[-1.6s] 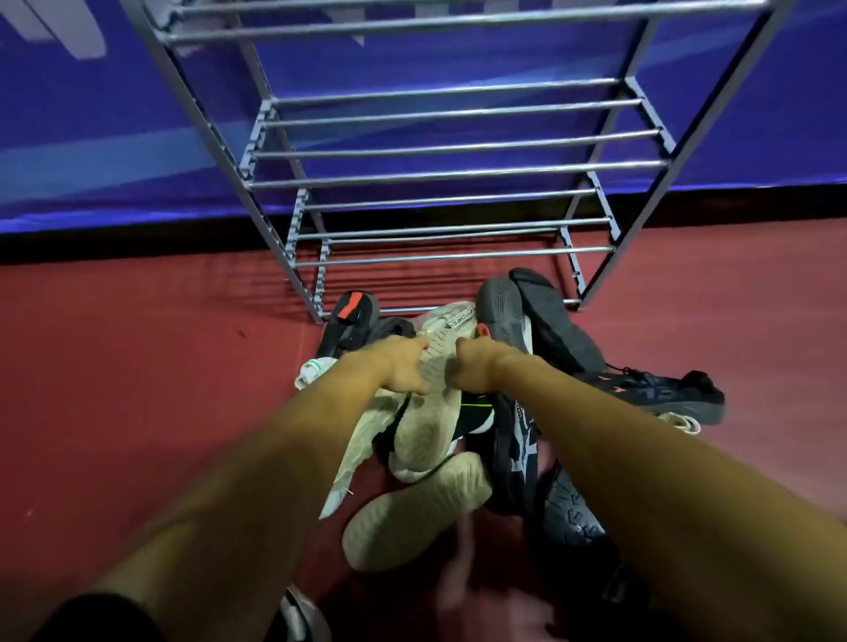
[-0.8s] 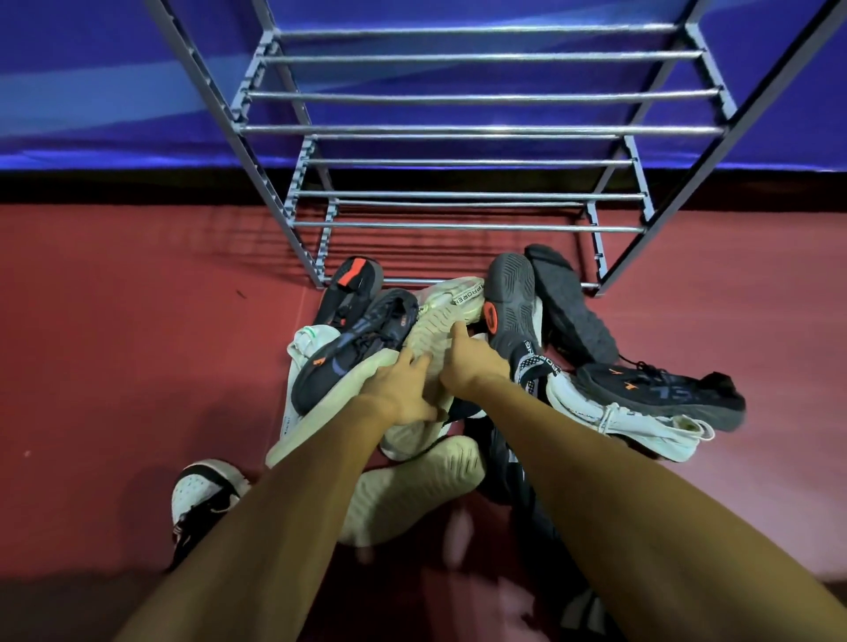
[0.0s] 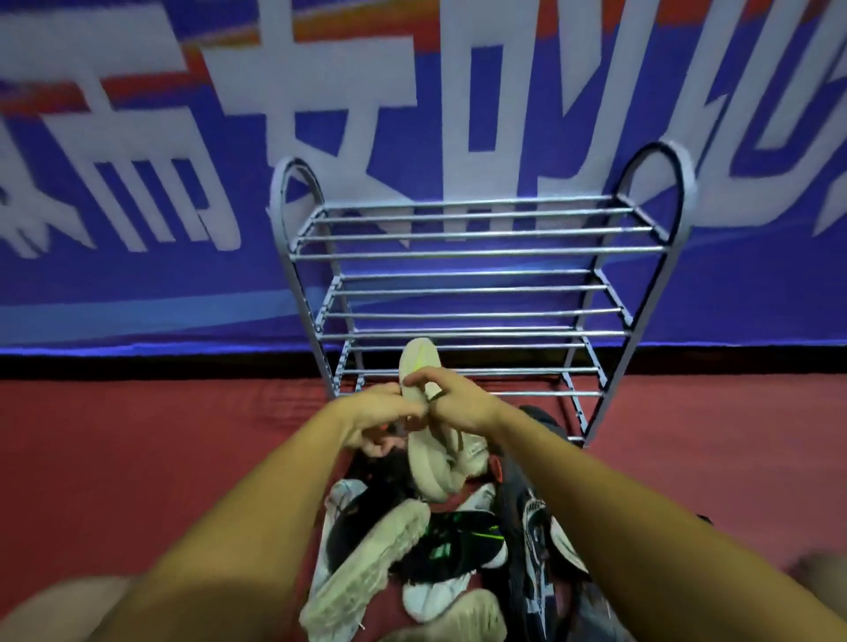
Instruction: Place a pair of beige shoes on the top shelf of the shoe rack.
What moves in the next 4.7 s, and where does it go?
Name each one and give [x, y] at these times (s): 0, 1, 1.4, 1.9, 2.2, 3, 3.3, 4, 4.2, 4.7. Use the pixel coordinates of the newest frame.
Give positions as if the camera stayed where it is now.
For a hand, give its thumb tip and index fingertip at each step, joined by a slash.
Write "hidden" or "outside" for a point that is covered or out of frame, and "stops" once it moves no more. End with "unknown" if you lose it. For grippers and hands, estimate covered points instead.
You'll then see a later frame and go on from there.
beige knit sneaker: [430, 426] [358, 253] [351, 243] [341, 228] [327, 222] stops
left hand: [418, 425]/[427, 415] [329, 251]/[332, 255] [319, 241]/[336, 249] [325, 248]/[320, 227] [320, 241]/[307, 226] [385, 341]/[369, 324] [422, 464]/[419, 434] [458, 633]/[455, 605] [462, 633]/[458, 597] [464, 615]/[460, 575]
right hand: [430, 419]/[408, 388] [359, 312]/[360, 286] [347, 272]/[360, 240] [332, 260]/[348, 235] [322, 247]/[335, 222] [403, 350]/[404, 335] [453, 451]/[458, 444] [483, 600]/[486, 586] [487, 612]/[495, 601] [474, 592]/[473, 576]

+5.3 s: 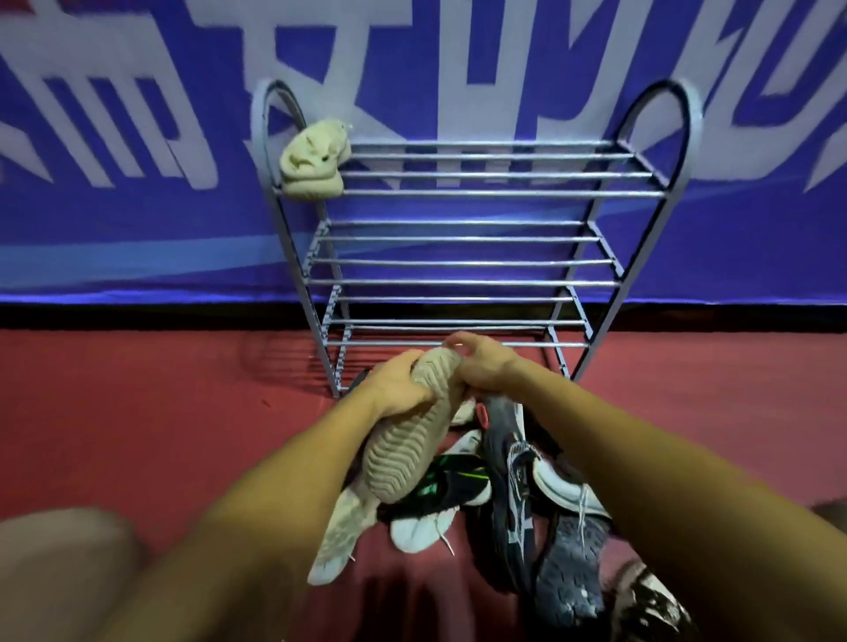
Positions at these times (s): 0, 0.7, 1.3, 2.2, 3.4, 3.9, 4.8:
beige knit sneaker: [413, 426] [386, 245] [385, 217] [393, 193] [375, 163] stops
left hand: [435, 398]/[431, 365] [402, 249]/[387, 233] [383, 202]/[385, 209] [358, 174]/[359, 151] [362, 192]/[348, 184] [365, 175]/[358, 176] [394, 264]/[382, 263]
right hand: [462, 380]/[441, 353] [421, 214]/[429, 176] [414, 234]/[416, 225] [435, 191]/[417, 184] [388, 193]/[409, 180] [390, 175]/[407, 170] [448, 278]/[454, 285]

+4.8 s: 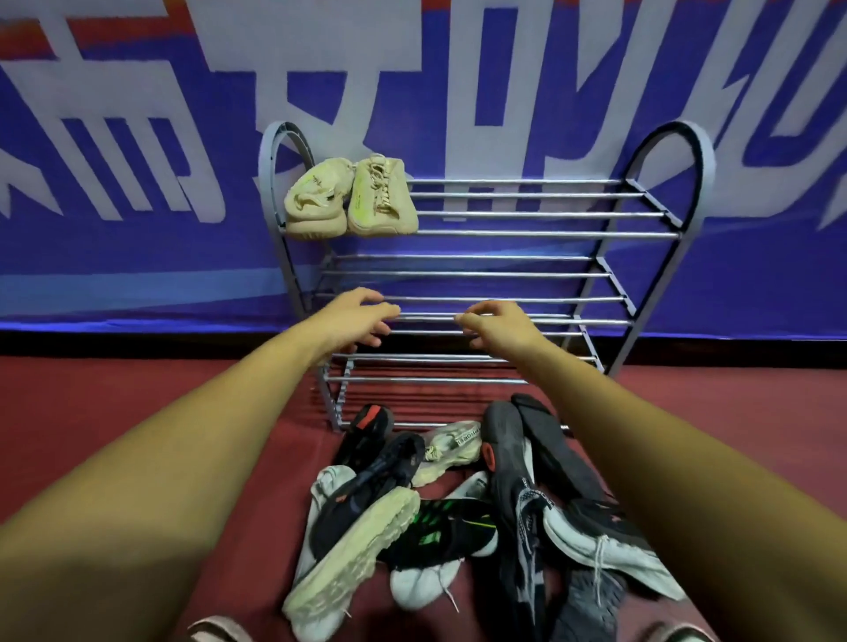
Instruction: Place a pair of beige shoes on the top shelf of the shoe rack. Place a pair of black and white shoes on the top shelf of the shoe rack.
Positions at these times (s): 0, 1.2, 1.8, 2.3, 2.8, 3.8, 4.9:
black and white mesh sneaker: [527, 556] [548, 545] [519, 459] [483, 344] [476, 259] [453, 207] [450, 198]
left hand: [399, 305]/[386, 301] [515, 488]/[488, 448] [495, 389]/[472, 372] [457, 262]/[433, 260] [459, 294]/[449, 293] [448, 241]/[439, 247] [477, 297]/[464, 291]
right hand: [455, 319]/[460, 325] [532, 505]/[530, 503] [504, 415]/[517, 411] [487, 316]/[485, 321] [501, 234]/[498, 257] [477, 227]/[488, 228] [504, 304]/[505, 302]

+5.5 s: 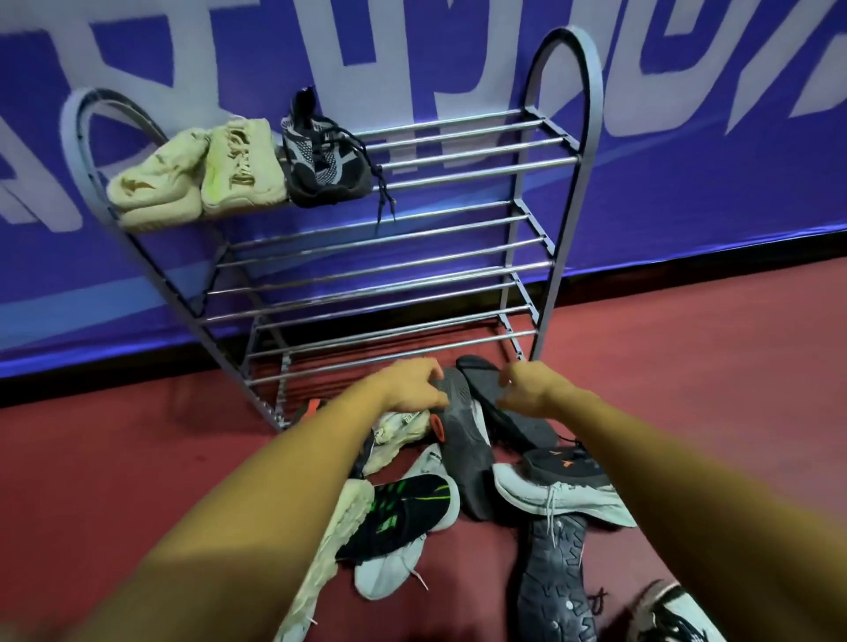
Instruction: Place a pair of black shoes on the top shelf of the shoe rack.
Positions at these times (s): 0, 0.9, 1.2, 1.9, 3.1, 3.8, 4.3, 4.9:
black and white mesh sneaker: [506, 410] [497, 392] [499, 389] [457, 355] [421, 302] [442, 297] [456, 287] [447, 226]
left hand: [447, 401]/[441, 379] [496, 431]/[501, 413] [482, 411]/[504, 394] [407, 333]/[433, 315] [383, 270]/[394, 251] [377, 249]/[348, 212] [384, 253]/[357, 248] [428, 242]/[433, 250]
right hand: [501, 399]/[509, 396] [513, 439]/[523, 404] [504, 428]/[517, 411] [434, 330]/[479, 353] [433, 255]/[441, 309] [511, 315]/[464, 318] [533, 294]/[484, 314] [490, 249]/[457, 257]

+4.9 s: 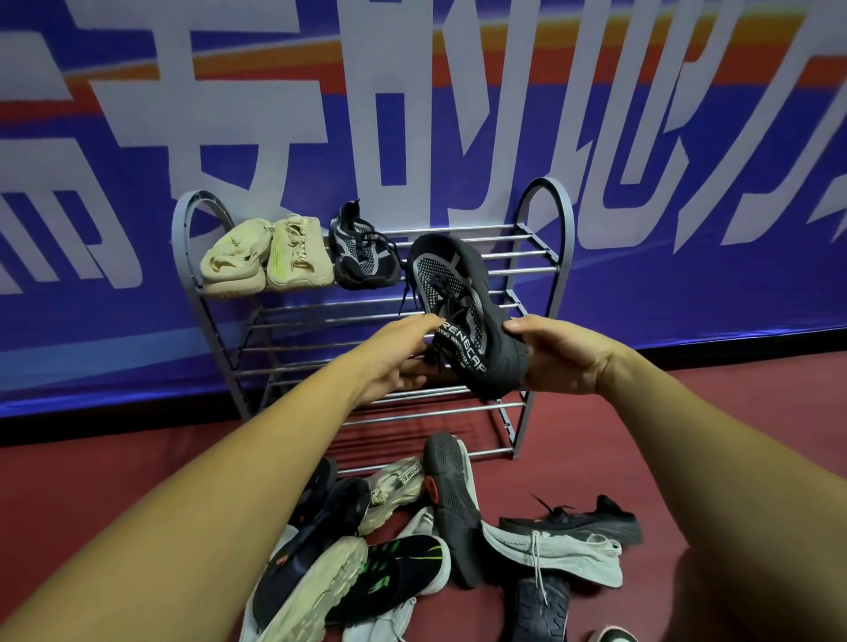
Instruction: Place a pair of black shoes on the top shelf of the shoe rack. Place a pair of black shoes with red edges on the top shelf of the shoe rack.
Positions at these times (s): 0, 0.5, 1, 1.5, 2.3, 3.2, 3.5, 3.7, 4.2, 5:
black and white mesh sneaker: [463, 315] [427, 265] [438, 263] [414, 250] stops
black sneaker with red accents: [453, 508] [453, 508] [453, 508] [453, 508] [453, 508] [453, 508] [450, 497] [449, 499] [458, 489] [449, 339]
left hand: [448, 325]/[451, 330] [418, 272]/[417, 278] [435, 274]/[416, 263] [386, 278]/[396, 291] [422, 347]/[408, 339] [430, 505]/[426, 507] [431, 503]/[430, 497] [434, 501]/[429, 486] [460, 479]/[447, 468] [442, 296]/[448, 310]
right hand: [496, 334]/[468, 337] [449, 283]/[450, 276] [456, 271]/[461, 265] [428, 247]/[445, 257] [434, 332]/[456, 312] [451, 515]/[459, 510] [447, 503]/[461, 496] [451, 501]/[457, 496] [462, 486]/[468, 478] [444, 328]/[453, 322]

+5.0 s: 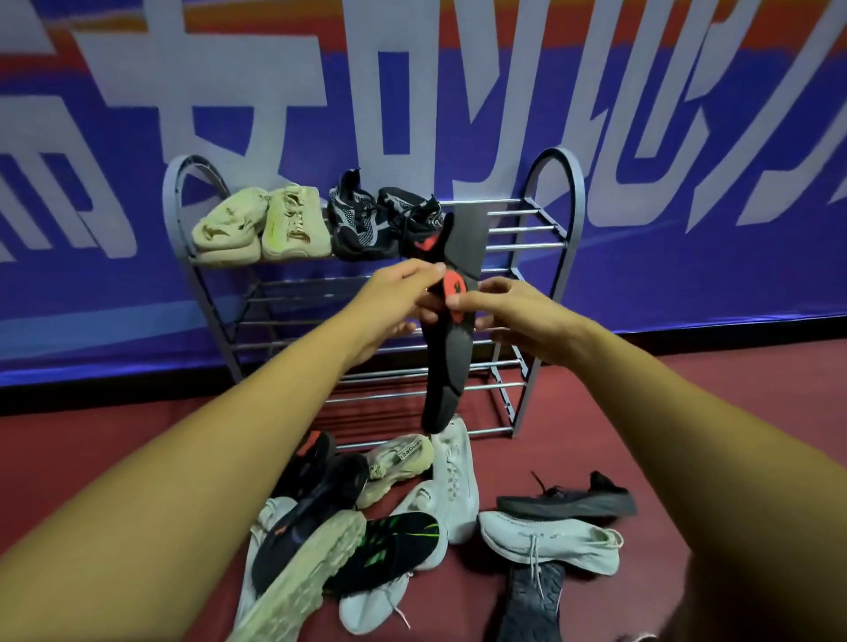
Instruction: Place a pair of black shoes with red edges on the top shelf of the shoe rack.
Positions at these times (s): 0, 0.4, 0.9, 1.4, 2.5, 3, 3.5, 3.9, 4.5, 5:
black sneaker with red accents: [450, 315] [456, 256] [458, 221] [463, 201] [471, 202] [470, 205] [474, 215] stops
left hand: [443, 269]/[450, 283] [418, 288]/[419, 301] [431, 261]/[432, 260] [458, 223]/[435, 213] [488, 229]/[453, 206] [473, 249]/[451, 213] [453, 265]/[440, 216] [442, 276]/[439, 219] [368, 365]/[366, 345] [322, 432]/[322, 420]
right hand: [445, 301]/[455, 297] [488, 223]/[472, 245] [496, 210]/[475, 223] [486, 226]/[488, 230] [519, 216]/[506, 225] [513, 223]/[505, 234] [503, 233]/[512, 237] [476, 251]/[514, 245] [392, 345]/[412, 342] [345, 422]/[359, 425]

